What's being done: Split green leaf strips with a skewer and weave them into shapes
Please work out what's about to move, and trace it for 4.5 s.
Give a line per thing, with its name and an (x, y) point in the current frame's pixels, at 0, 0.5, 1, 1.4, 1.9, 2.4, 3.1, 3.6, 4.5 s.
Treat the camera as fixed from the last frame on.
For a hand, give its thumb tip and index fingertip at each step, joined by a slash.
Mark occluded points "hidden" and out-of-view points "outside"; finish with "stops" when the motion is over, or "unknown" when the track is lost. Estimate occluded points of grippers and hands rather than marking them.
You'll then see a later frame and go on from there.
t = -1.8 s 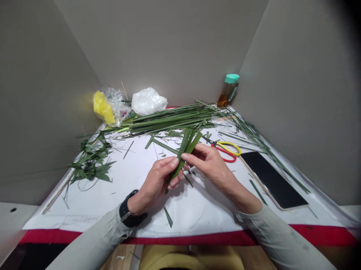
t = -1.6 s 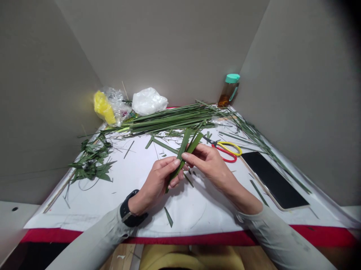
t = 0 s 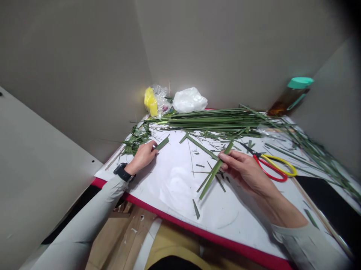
flat dark green leaf strip: (156, 149) (163, 156) stops
green leaf strip with thin midrib: (216, 169) (215, 168) (217, 164) (216, 164) (219, 166) (217, 165) (219, 165) (212, 171) (208, 171)
left hand: (157, 151)/(160, 149) (204, 161)/(202, 163) (219, 165)/(216, 167) (217, 166)/(214, 169) (219, 168)/(214, 173) (213, 166)/(208, 176) (217, 171)/(218, 168) (222, 171)/(220, 165) (210, 162)/(211, 155)
right hand: (219, 155)/(222, 158) (219, 154)/(219, 159) (219, 155)/(219, 160) (221, 158)/(218, 161) (224, 154)/(228, 165) (222, 153)/(228, 167) (220, 154)/(226, 164) (224, 162)/(217, 164) (213, 168)/(204, 162)

